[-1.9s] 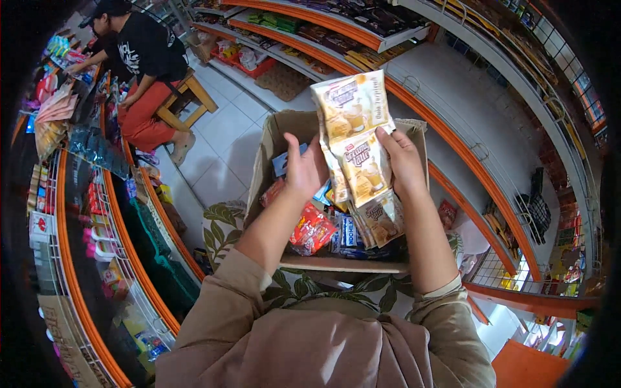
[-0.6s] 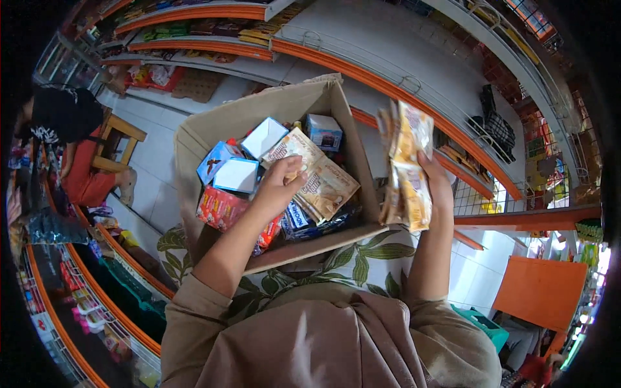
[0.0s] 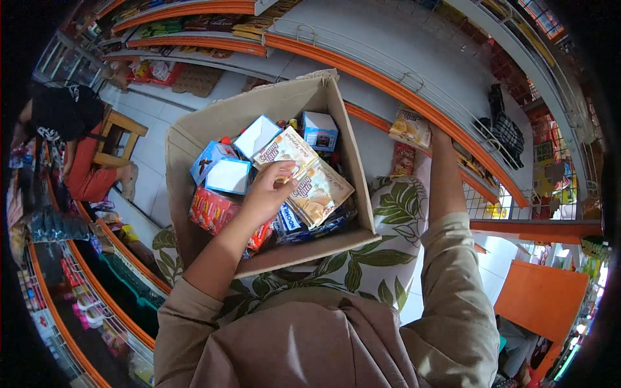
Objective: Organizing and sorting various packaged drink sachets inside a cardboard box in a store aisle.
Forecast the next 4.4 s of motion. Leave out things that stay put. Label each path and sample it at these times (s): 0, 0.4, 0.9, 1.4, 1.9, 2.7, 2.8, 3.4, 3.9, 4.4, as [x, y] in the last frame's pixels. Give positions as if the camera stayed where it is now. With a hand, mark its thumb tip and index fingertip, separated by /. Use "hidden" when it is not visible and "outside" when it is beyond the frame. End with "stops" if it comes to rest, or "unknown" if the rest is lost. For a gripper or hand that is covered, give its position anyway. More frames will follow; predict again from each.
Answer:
cream Creamy Latte sachet bundle: [306, 177] [306, 177] [306, 177] [306, 177] [306, 177] [297, 176] [295, 172] [271, 151] [253, 148] [253, 112]
left hand: [296, 182]/[294, 166] [289, 184]/[288, 167] [290, 184]/[290, 166] [292, 181]/[291, 165] [287, 179]/[288, 165] [256, 155]/[248, 144] [251, 151]/[247, 141] [232, 138]/[223, 122] [212, 136]/[203, 126] [234, 136]/[223, 115]
right hand: [426, 95]/[433, 90] [414, 101]/[422, 95] [402, 107]/[412, 97] [412, 107]/[423, 99] [411, 103]/[421, 97] [311, 207]/[323, 149] [316, 202]/[325, 145] [299, 154]/[309, 126] [269, 151]/[280, 130] [267, 79]/[270, 63]

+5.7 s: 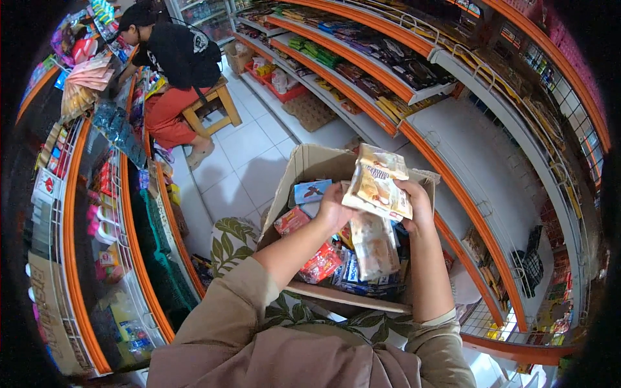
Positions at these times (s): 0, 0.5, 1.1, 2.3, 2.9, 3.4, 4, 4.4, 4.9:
cream Creamy Latte sachet bundle: [376, 189] [363, 183] [395, 179] [414, 181] [410, 173] [433, 180] [363, 185] [364, 191] [357, 185]
left hand: [343, 181]/[364, 184] [355, 180]/[352, 162] [343, 169]/[353, 171] [381, 221]/[376, 199] [378, 211]/[370, 183] [346, 173]/[365, 199] [347, 173]/[346, 158] [349, 173]/[348, 159] [341, 171]/[342, 163]
right hand: [398, 182]/[389, 177] [376, 184]/[374, 182] [421, 178]/[426, 162] [443, 171]/[446, 162] [424, 171]/[419, 164] [459, 177]/[443, 161] [368, 185]/[381, 174] [371, 182]/[376, 174] [385, 174]/[371, 175]

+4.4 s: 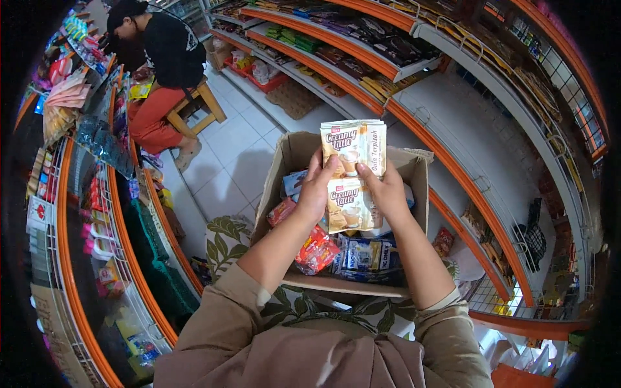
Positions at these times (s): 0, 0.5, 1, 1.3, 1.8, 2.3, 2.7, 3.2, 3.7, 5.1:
cream Creamy Latte sachet bundle: [353, 176] [345, 170] [367, 184] [448, 244] [456, 243] [462, 219] [472, 226] stops
left hand: [336, 159]/[333, 144] [327, 157]/[328, 149] [345, 171]/[349, 160] [371, 203]/[383, 199] [370, 202]/[382, 205] unknown
right hand: [360, 166]/[365, 156] [373, 156]/[360, 159] [381, 184]/[381, 173] [454, 243]/[452, 233] [461, 246]/[460, 239] [475, 210]/[479, 202] [488, 211]/[494, 205] [489, 216]/[494, 212] [486, 216]/[492, 213] [468, 232]/[482, 232]

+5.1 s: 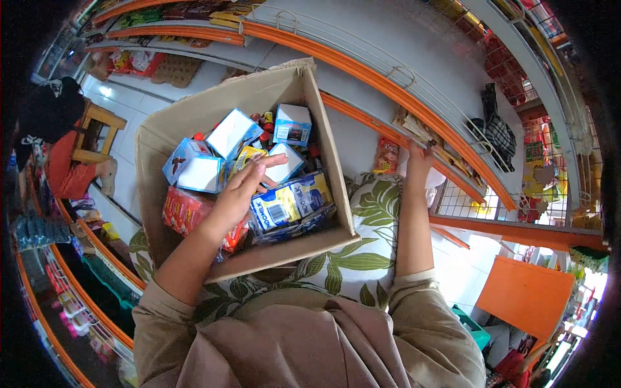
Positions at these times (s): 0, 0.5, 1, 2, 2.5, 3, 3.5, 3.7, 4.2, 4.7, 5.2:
right hand: [410, 138]/[428, 134] [402, 115]/[434, 125] [402, 115]/[438, 127] [394, 117]/[443, 149] [400, 116]/[440, 143] [396, 116]/[440, 137] [395, 116]/[437, 142] [394, 115]/[433, 140] [395, 115]/[434, 139] [396, 115]/[432, 130] [400, 115]/[435, 128]

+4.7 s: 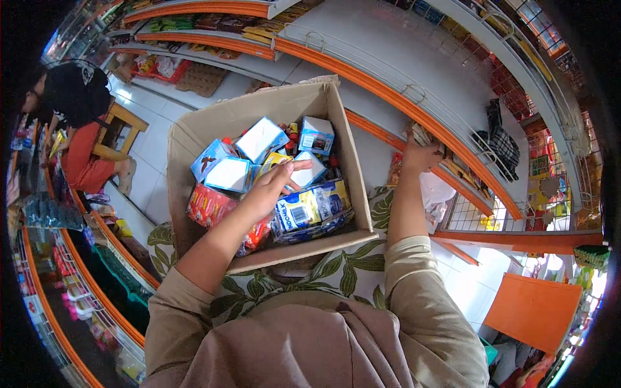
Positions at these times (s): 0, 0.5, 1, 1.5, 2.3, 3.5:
left hand: [289, 163]/[308, 165] [290, 162]/[308, 163] [289, 163]/[306, 161] [238, 146]/[240, 135] [223, 139]/[221, 128] [216, 137]/[216, 126]
right hand: [409, 130]/[442, 145] [412, 130]/[444, 143] [414, 131]/[446, 144] [384, 154]/[381, 143] [312, 215]/[303, 194] [300, 218]/[284, 190]

